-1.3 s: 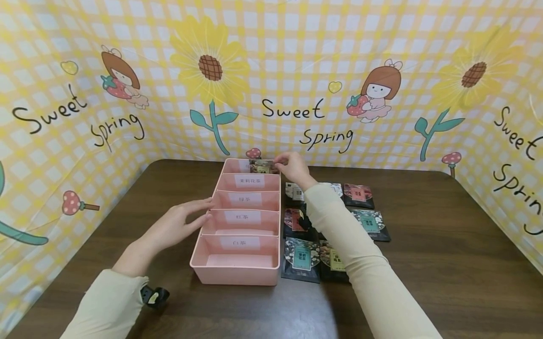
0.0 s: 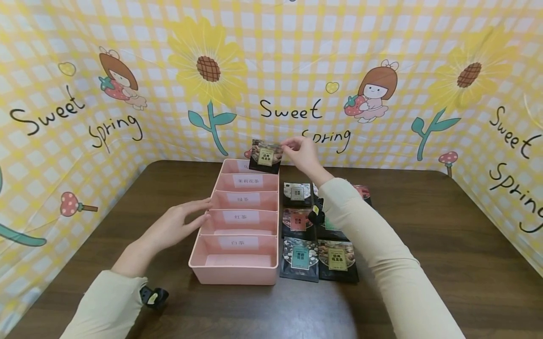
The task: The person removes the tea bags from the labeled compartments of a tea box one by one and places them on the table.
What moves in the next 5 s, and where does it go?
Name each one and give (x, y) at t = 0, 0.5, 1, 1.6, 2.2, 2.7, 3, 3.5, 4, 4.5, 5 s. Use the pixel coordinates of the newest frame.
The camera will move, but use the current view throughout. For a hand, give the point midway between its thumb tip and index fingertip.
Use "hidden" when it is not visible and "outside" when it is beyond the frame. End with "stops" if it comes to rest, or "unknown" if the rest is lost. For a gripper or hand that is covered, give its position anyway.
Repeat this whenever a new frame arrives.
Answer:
black tea bag with yellow label: (266, 156) (270, 155) (278, 160) (288, 164) (296, 166) (305, 170) (312, 173) (326, 182) (346, 196) (366, 211) (378, 232)
right hand: (273, 147) (278, 145) (285, 148) (295, 152) (303, 155) (313, 158) (321, 160) (336, 170) (355, 182) (376, 196) (385, 218)

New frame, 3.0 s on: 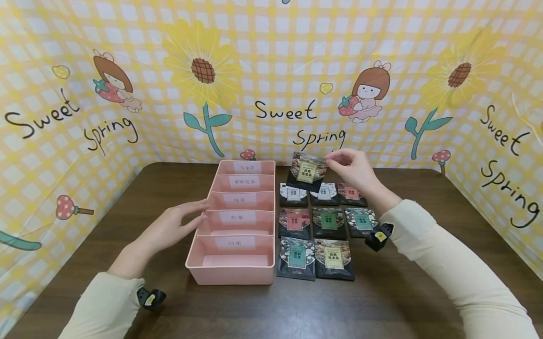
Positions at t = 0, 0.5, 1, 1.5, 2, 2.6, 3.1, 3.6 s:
black tea bag with yellow label: (307, 172) (321, 182) (340, 195) (360, 209) (372, 230) (374, 250) (373, 254) (373, 258)
right hand: (316, 160) (330, 170) (350, 182) (370, 195) (380, 216) (379, 230) (373, 234) (371, 239)

